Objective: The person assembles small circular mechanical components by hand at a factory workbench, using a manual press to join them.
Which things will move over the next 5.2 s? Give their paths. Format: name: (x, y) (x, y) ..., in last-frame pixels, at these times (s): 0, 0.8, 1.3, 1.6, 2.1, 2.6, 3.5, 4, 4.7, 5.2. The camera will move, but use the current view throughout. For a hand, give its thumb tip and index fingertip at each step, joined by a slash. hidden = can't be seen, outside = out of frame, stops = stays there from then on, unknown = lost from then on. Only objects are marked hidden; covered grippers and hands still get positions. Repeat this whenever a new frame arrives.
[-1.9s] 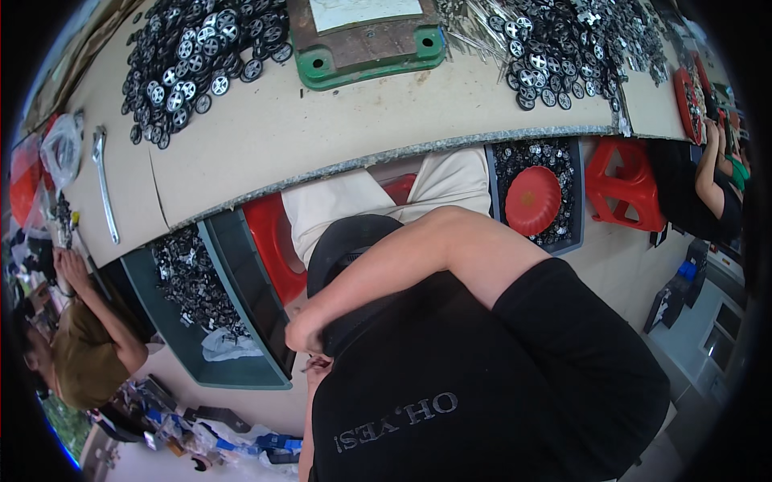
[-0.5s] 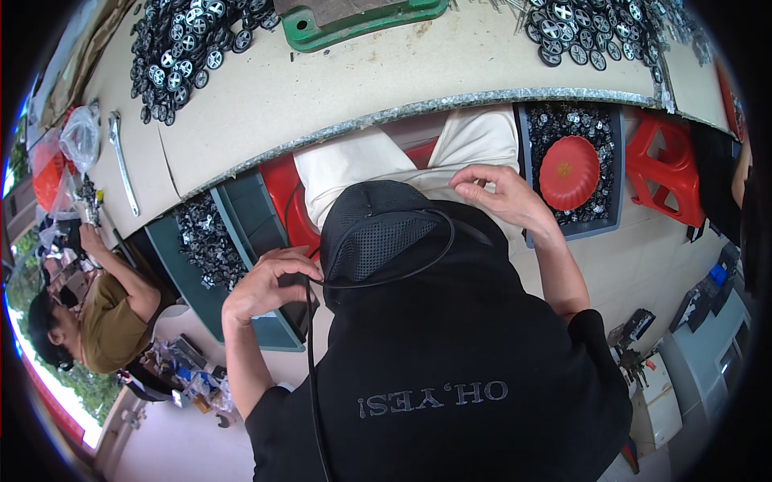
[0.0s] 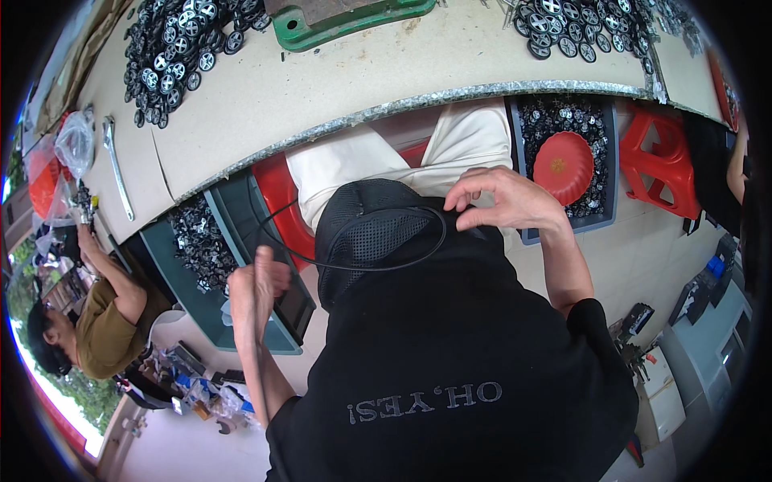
black cable: (289, 251) (289, 208) (263, 290) (263, 290) hidden hidden hidden hidden hidden hidden
left hand: (265, 251)/(272, 265) (215, 352)/(190, 229) outside/(162, 481) (88, 277)/(102, 253) (327, 226)/(326, 222) (380, 239)/(388, 220) (325, 269)/(344, 241) (334, 250)/(337, 244) outside outside
right hand: (459, 230)/(451, 209) (433, 241)/(407, 198) (382, 231)/(364, 187) (358, 228)/(348, 209) (488, 252)/(493, 246) (512, 221)/(512, 211) (517, 263)/(513, 256) (504, 129)/(505, 114) (503, 3)/outside outside

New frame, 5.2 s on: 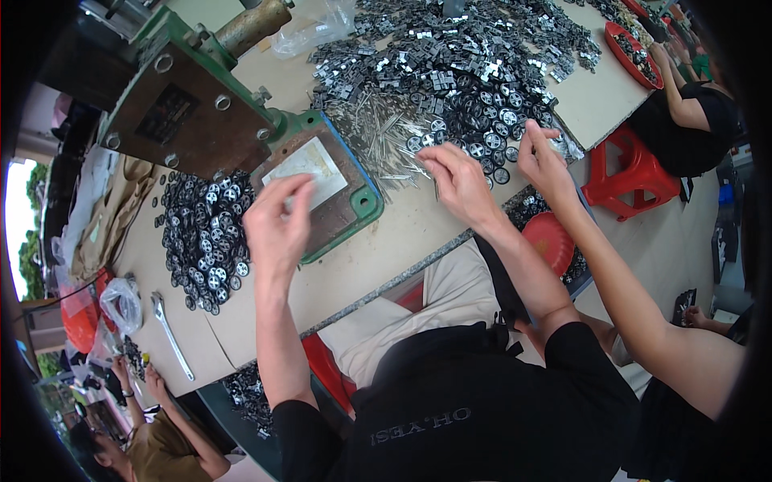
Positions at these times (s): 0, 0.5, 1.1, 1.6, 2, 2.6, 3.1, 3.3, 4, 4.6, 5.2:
thin metal axle pin: (421, 163) (417, 184) (438, 176) (435, 180) (424, 201) (387, 255) (397, 255) (398, 264) (410, 266) (394, 260) (394, 263)
small black and silver wheel: hidden hidden hidden hidden (220, 264) (382, 266) (386, 273) (388, 276) (391, 273) (382, 269) (380, 273)
left hand: (305, 181)/(303, 172) (362, 73)/(355, 67) (412, 234)/(412, 217) (235, 235)/(228, 222) (231, 246)/(226, 244) (368, 272)/(374, 246) (378, 284)/(382, 251) (378, 287)/(381, 254) (389, 281)/(387, 254) (375, 273)/(376, 251) (373, 278)/(374, 256)
right hand: (430, 163)/(425, 157) (426, 190)/(423, 182) (439, 178)/(438, 169) (442, 180)/(440, 173) (435, 199)/(433, 189) (391, 259)/(386, 244) (403, 257)/(400, 246) (406, 264)/(402, 252) (408, 271)/(404, 257) (451, 182)/(453, 167) (423, 206)/(435, 189)

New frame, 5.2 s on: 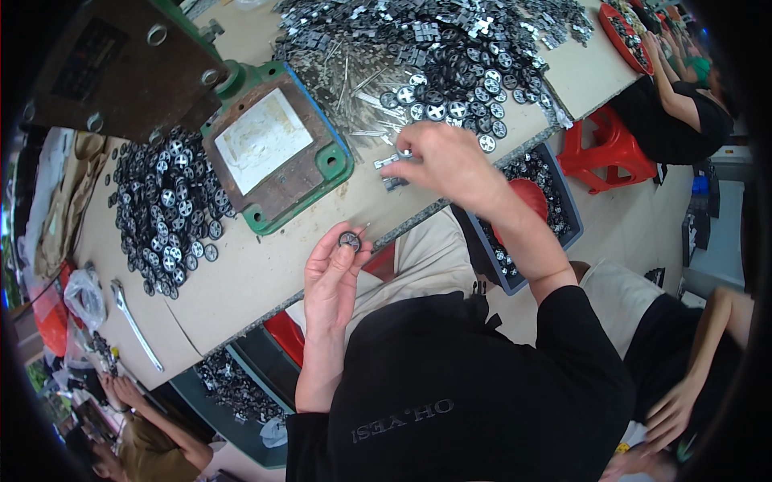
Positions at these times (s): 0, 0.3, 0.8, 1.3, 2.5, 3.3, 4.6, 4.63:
small grey metal chassis: (392, 170) (379, 171) (374, 203) (378, 202) (384, 224) (353, 235) (362, 234) (362, 234)
small black and silver wheel: hidden hidden (395, 156) (395, 156) (395, 156) (397, 154) (386, 217) (387, 217)
left hand: (342, 248)/(343, 223) (343, 248)/(338, 223) (351, 250)/(335, 224) (360, 254)/(341, 227) (367, 261)/(350, 234) (341, 253)/(340, 232) (356, 253)/(352, 225) (356, 253)/(352, 225)
right hand: (398, 166)/(412, 148) (388, 187)/(398, 166) (388, 211)/(381, 192) (390, 214)/(385, 190) (391, 231)/(387, 214) (405, 163)/(400, 142) (394, 224)/(371, 205) (394, 225)/(372, 206)

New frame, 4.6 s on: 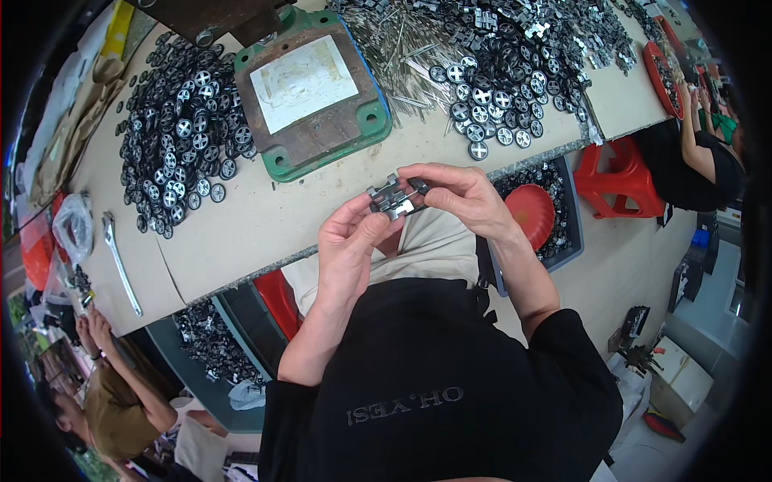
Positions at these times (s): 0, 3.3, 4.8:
small grey metal chassis: (391, 198) (141, 138) hidden
small black and silver wheel: (374, 207) (136, 148) hidden
small black and silver wheel: (419, 186) (147, 130) hidden
left hand: (379, 217)/(378, 188) (148, 150)/(139, 142) (203, 214)/(187, 201)

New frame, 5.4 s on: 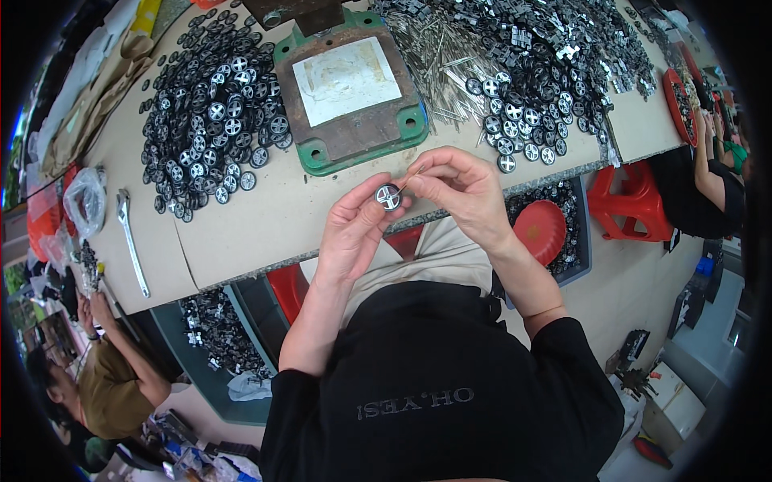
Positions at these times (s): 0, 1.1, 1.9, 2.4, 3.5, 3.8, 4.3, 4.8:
small black and silver wheel: (388, 196) (400, 191) (397, 193) (397, 188) (404, 216) (402, 219) (411, 224) (410, 213)
thin metal axle pin: (413, 178) (415, 183) (413, 184) (419, 179) (428, 202) (429, 207) (439, 213) (433, 202)
small grey metal chassis: hidden hidden (501, 50) (454, 157) (465, 197) (464, 211) (475, 221) (461, 188)
left hand: (374, 203)/(382, 172) (389, 194)/(397, 173) (386, 195)/(395, 174) (396, 193)/(396, 172) (396, 211)/(406, 198) (394, 210)/(404, 201) (403, 219)/(412, 207) (408, 219)/(409, 198)
right hand: (417, 180)/(410, 170) (433, 172)/(425, 144) (494, 60)/(498, 43) (467, 147)/(444, 156) (476, 192)/(451, 190) (477, 199)/(451, 201) (485, 212)/(460, 209) (482, 201)/(466, 143)

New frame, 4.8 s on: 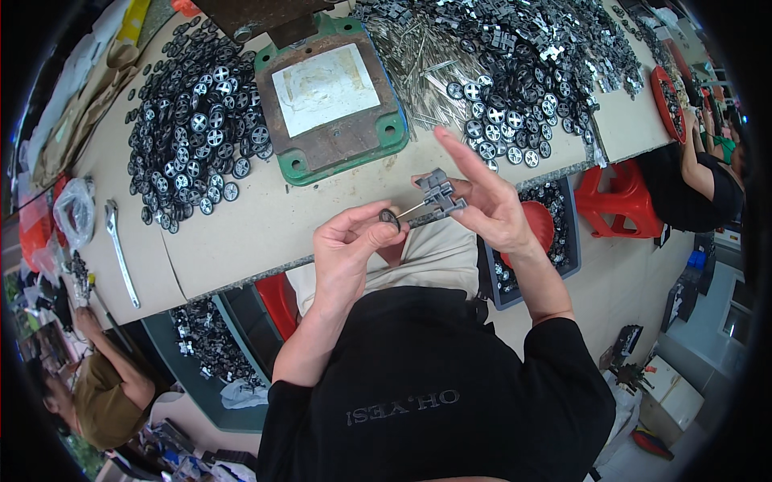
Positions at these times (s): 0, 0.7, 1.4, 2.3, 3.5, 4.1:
thin metal axle pin: (413, 208) (413, 208) (415, 213) hidden (419, 181) (422, 203)
small grey metal chassis: (439, 194) (435, 192) (436, 192) (400, 204) (402, 190) (405, 208)
small black and silver wheel: hidden hidden hidden hidden (426, 171) (431, 200)
left hand: (387, 226)/(388, 206) (390, 221)/(389, 202) (398, 227)/(393, 205) (386, 220)/(385, 196) (394, 207)/(393, 183) (385, 217)/(393, 199)
right hand: (461, 206)/(443, 149) (431, 201)/(427, 170) (438, 209)/(429, 183) (431, 202)/(421, 176) (445, 174)/(436, 160) (440, 210)/(428, 182)

